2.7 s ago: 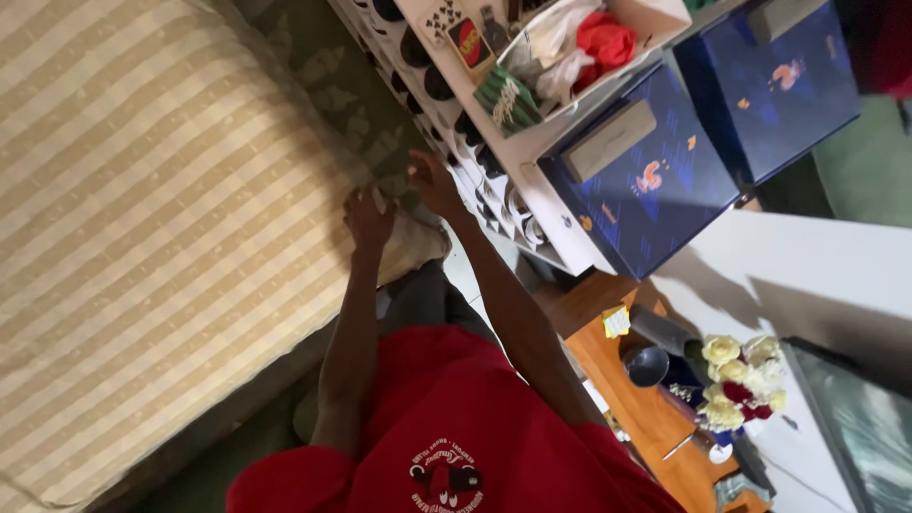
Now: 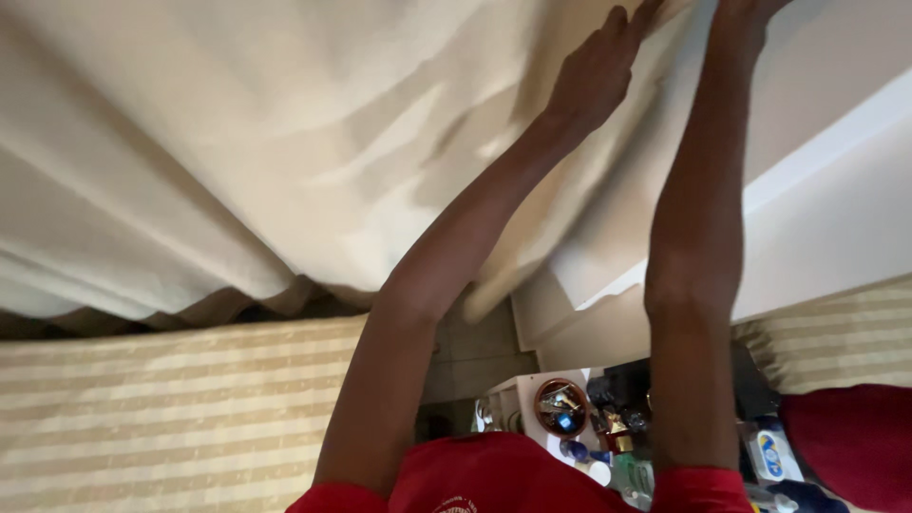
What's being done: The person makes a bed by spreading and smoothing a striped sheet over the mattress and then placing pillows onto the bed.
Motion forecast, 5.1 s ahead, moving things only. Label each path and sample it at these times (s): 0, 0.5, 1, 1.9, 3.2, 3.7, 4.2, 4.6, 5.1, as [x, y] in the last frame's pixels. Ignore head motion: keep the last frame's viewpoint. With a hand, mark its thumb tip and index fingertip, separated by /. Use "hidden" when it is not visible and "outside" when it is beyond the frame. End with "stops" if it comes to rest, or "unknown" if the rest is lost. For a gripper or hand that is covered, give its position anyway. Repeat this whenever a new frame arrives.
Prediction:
bed with beige striped sheet: [164, 420] [164, 420] [164, 420] [273, 412] outside outside stops
long cream curtain: [342, 143] [159, 112] stops
left hand: [618, 59]/outside [402, 224]/[399, 217] [366, 303]/[358, 303] [362, 358]/[360, 341] [427, 411]/[415, 391] [386, 397]/[377, 373] [189, 341]/[201, 336] [66, 348]/[88, 342] outside

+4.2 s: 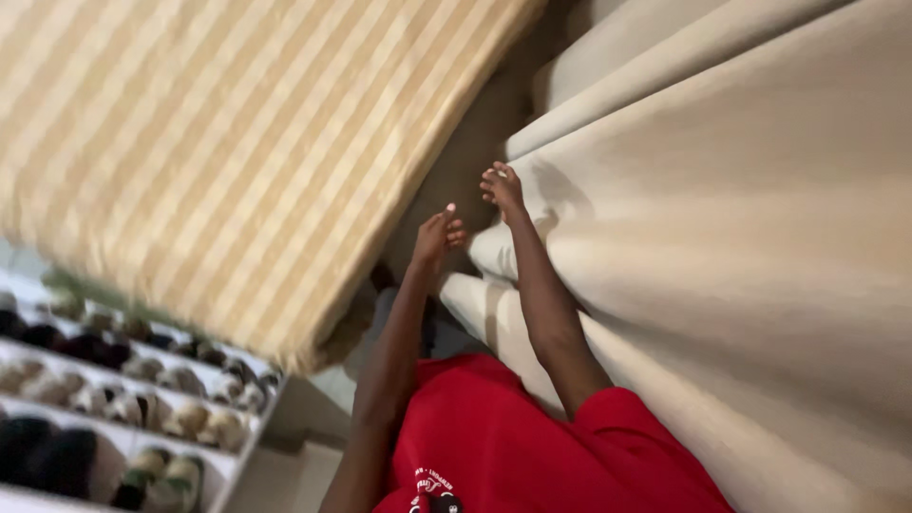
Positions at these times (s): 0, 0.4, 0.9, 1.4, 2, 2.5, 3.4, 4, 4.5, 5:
bed with beige striped sheet: [235, 150] [235, 150] [235, 150] [235, 150] outside outside outside outside [274, 34] [274, 34]
left hand: [451, 209]/[454, 214] [497, 110]/[497, 125] outside outside outside outside outside outside outside [429, 27]/[406, 60]
right hand: [484, 167]/[491, 158] [530, 49]/[541, 42] outside outside outside outside outside outside outside outside

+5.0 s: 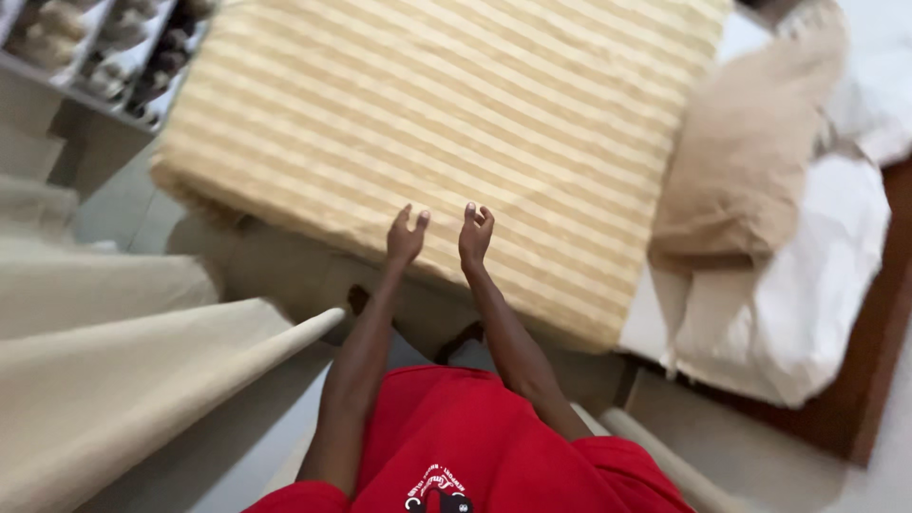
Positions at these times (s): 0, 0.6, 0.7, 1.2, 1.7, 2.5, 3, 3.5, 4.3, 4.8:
bed with beige striped sheet: [456, 143] [456, 143] [456, 143] [282, 40] [295, 58] [237, 1] [397, 76] stops
left hand: [431, 210]/[411, 200] [130, 201]/[126, 207] [116, 199]/[118, 207] [163, 153]/[157, 152] [165, 149]/[168, 151] [170, 148]/[159, 148] outside outside outside unknown
right hand: [474, 199]/[484, 203] [187, 159]/[205, 149] [162, 148]/[176, 138] [157, 140]/[156, 140] [177, 144]/[186, 140] [117, 133]/[127, 126] outside outside unknown

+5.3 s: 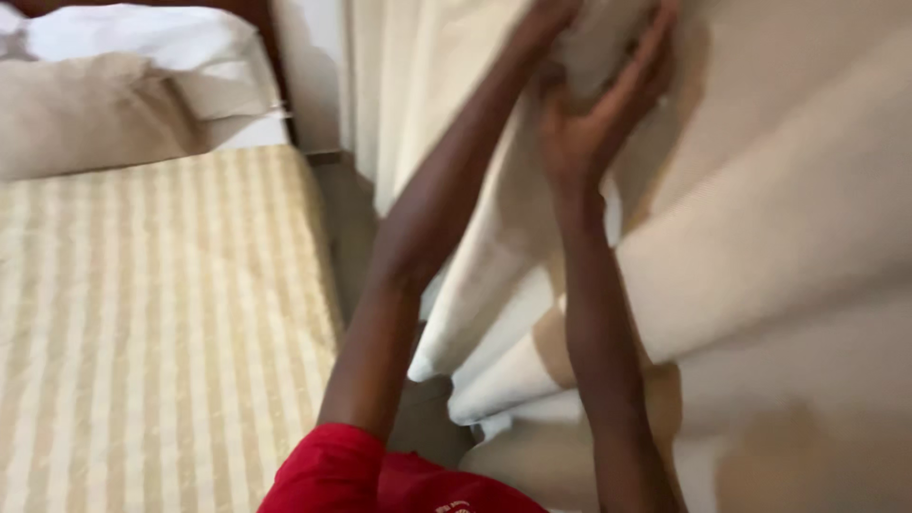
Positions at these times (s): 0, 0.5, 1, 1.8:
long cream curtain: [670, 256] [604, 237] [559, 310] [559, 310]
left hand: outside [579, 95]/[589, 70] [422, 385]/[414, 370] outside
right hand: [555, 59]/[667, 27] [525, 167]/[599, 143] [429, 387]/[433, 358] outside/[252, 500]

